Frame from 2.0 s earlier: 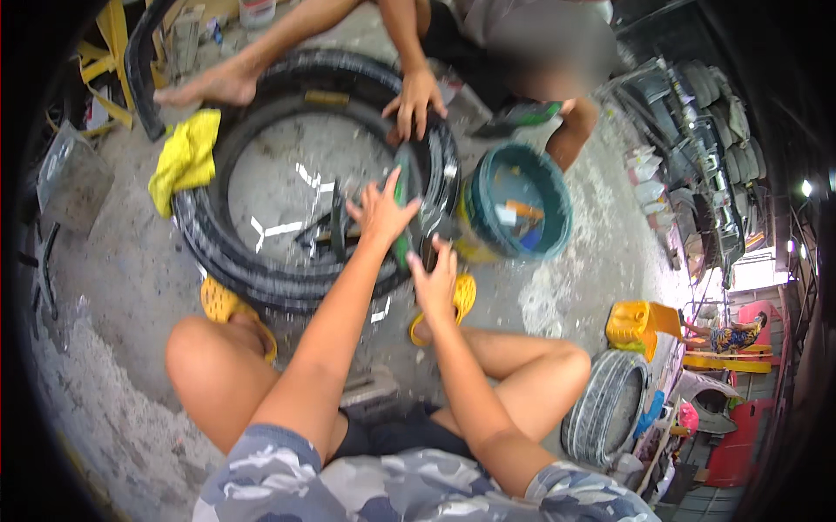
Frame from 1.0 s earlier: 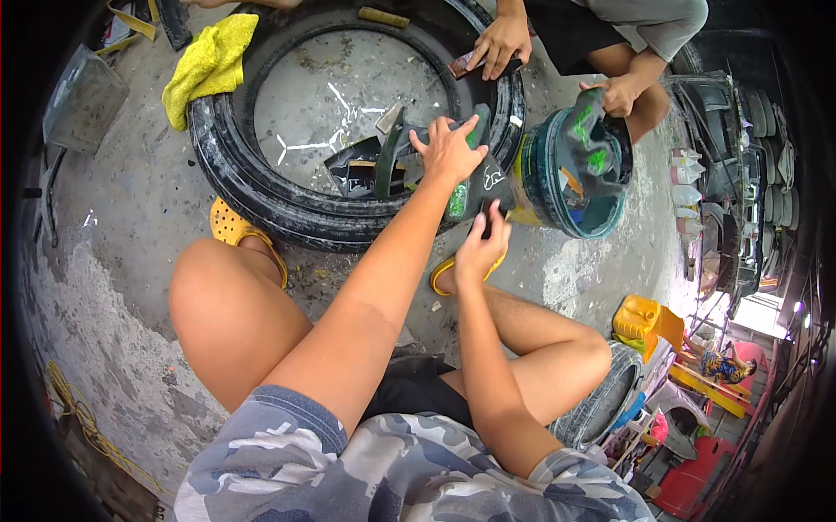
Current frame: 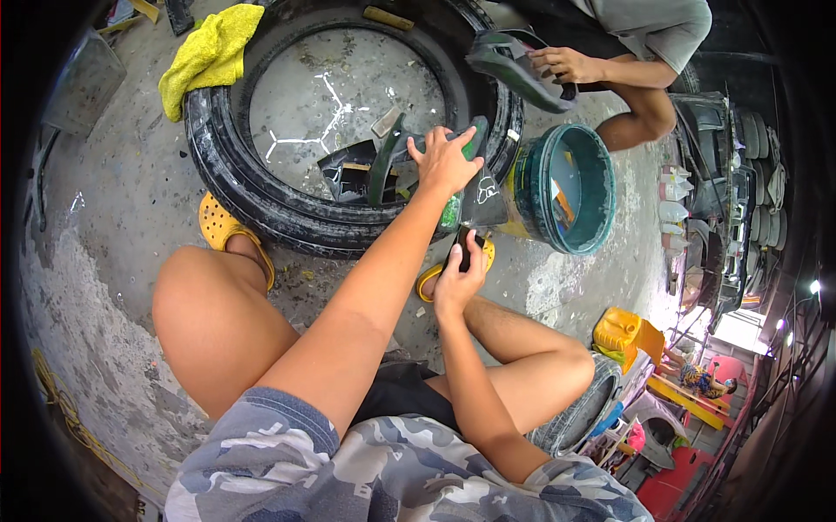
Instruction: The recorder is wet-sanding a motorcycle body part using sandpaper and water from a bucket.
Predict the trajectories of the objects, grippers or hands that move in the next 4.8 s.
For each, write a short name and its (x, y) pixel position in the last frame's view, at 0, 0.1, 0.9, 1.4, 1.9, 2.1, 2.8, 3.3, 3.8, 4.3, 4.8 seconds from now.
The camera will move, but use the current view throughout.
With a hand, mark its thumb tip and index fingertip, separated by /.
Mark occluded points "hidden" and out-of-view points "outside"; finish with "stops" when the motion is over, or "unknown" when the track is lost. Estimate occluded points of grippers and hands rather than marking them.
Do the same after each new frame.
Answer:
black sandpaper block: (465, 247) (479, 227) (476, 240) (480, 221) (476, 235) (480, 221) (480, 226) (478, 227) (493, 204) (481, 237) (483, 225)
right hand: (458, 245)/(473, 228) (470, 226)/(484, 211) (466, 235)/(478, 220) (470, 219)/(483, 205) (466, 228)/(478, 214) (466, 223)/(480, 209) (470, 224)/(484, 211) (470, 221)/(481, 209) (484, 204)/(499, 189) (474, 231)/(487, 218) (474, 219)/(488, 205)

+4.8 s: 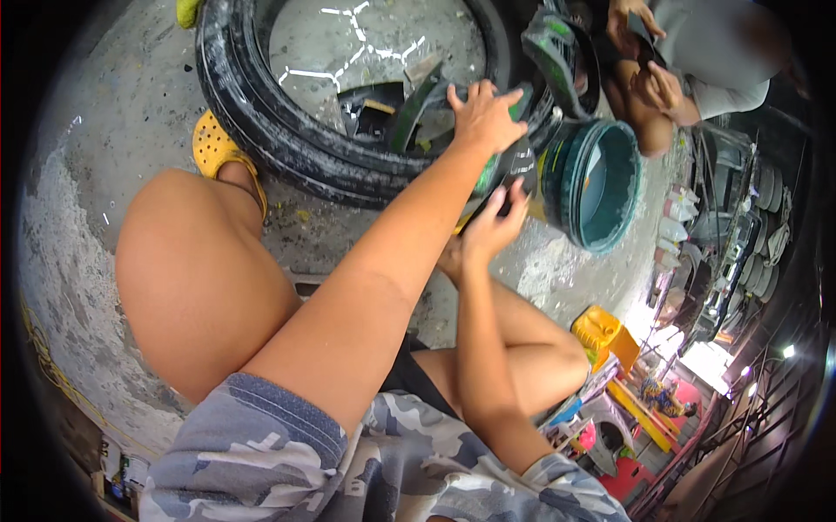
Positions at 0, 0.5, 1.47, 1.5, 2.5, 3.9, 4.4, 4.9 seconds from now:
black and green motorcycle body part: (494, 146) (497, 143) (492, 142) (490, 141) (490, 144) (485, 139) (479, 141) (473, 133)
black sandpaper block: (508, 200) (526, 181) (486, 214) (478, 212) (489, 208) (537, 191) (562, 158) (580, 167)
left hand: (523, 127)/(519, 93) (525, 126)/(519, 93) (517, 123)/(513, 90) (516, 124)/(513, 91) (518, 126)/(514, 93) (515, 124)/(520, 102) (473, 190)/(513, 125) (491, 167)/(503, 120)
right hand: (500, 190)/(518, 180) (520, 176)/(535, 167) (477, 223)/(502, 187) (473, 224)/(499, 187) (484, 205)/(506, 195) (535, 187)/(555, 176) (546, 161)/(550, 147) (573, 154)/(562, 129)

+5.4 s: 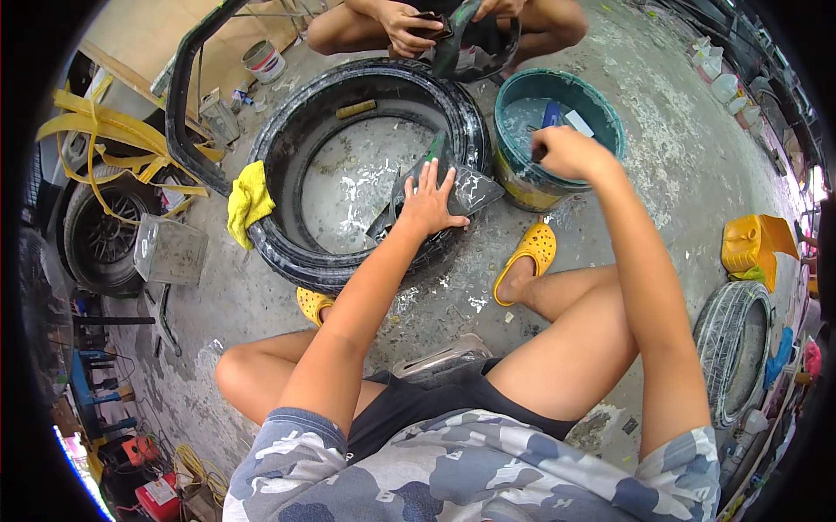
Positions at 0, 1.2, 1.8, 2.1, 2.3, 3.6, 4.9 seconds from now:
black sandpaper block: (538, 151) hidden hidden hidden hidden hidden (482, 196)
left hand: (466, 225)/(450, 168) (451, 185)/(441, 160) (465, 239)/(459, 208) (448, 208)/(441, 176) (445, 202)/(442, 174) (449, 218)/(445, 182) (467, 234)/(440, 167)
right hand: (550, 162)/(540, 151) (489, 210)/(484, 192) (496, 208)/(488, 202) (496, 210)/(490, 204) (495, 209)/(489, 202) (490, 203)/(484, 194) (476, 199)/(476, 189)

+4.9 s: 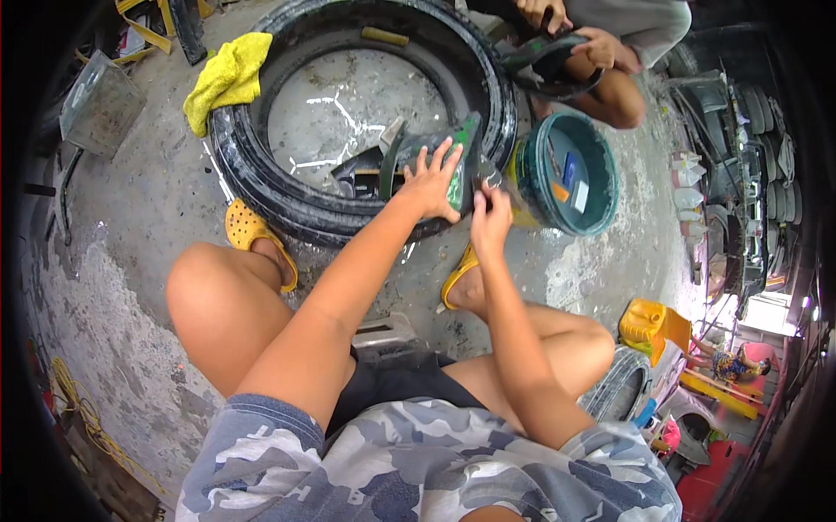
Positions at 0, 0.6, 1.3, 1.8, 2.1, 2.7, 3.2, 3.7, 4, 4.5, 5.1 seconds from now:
black sandpaper block: (487, 196) (493, 180) (489, 196) (495, 196) (493, 210) (487, 227) (492, 175) (477, 222) (482, 212) (491, 184) (537, 168)
left hand: (452, 221)/(459, 146) (459, 220)/(467, 146) (456, 222)/(463, 148) (461, 220)/(467, 147) (460, 221)/(468, 147) (456, 225)/(463, 151) (458, 217)/(465, 144) (454, 224)/(459, 150) (451, 224)/(457, 150) (468, 213)/(456, 145) (471, 172)/(454, 139)
right hand: (481, 196)/(484, 186) (488, 176)/(491, 166) (483, 195)/(488, 183) (487, 199)/(491, 184) (487, 206)/(490, 191) (479, 223)/(482, 209) (487, 179)/(488, 167) (474, 215)/(476, 206) (477, 212)/(482, 196) (481, 189)/(483, 177) (531, 170)/(530, 161)

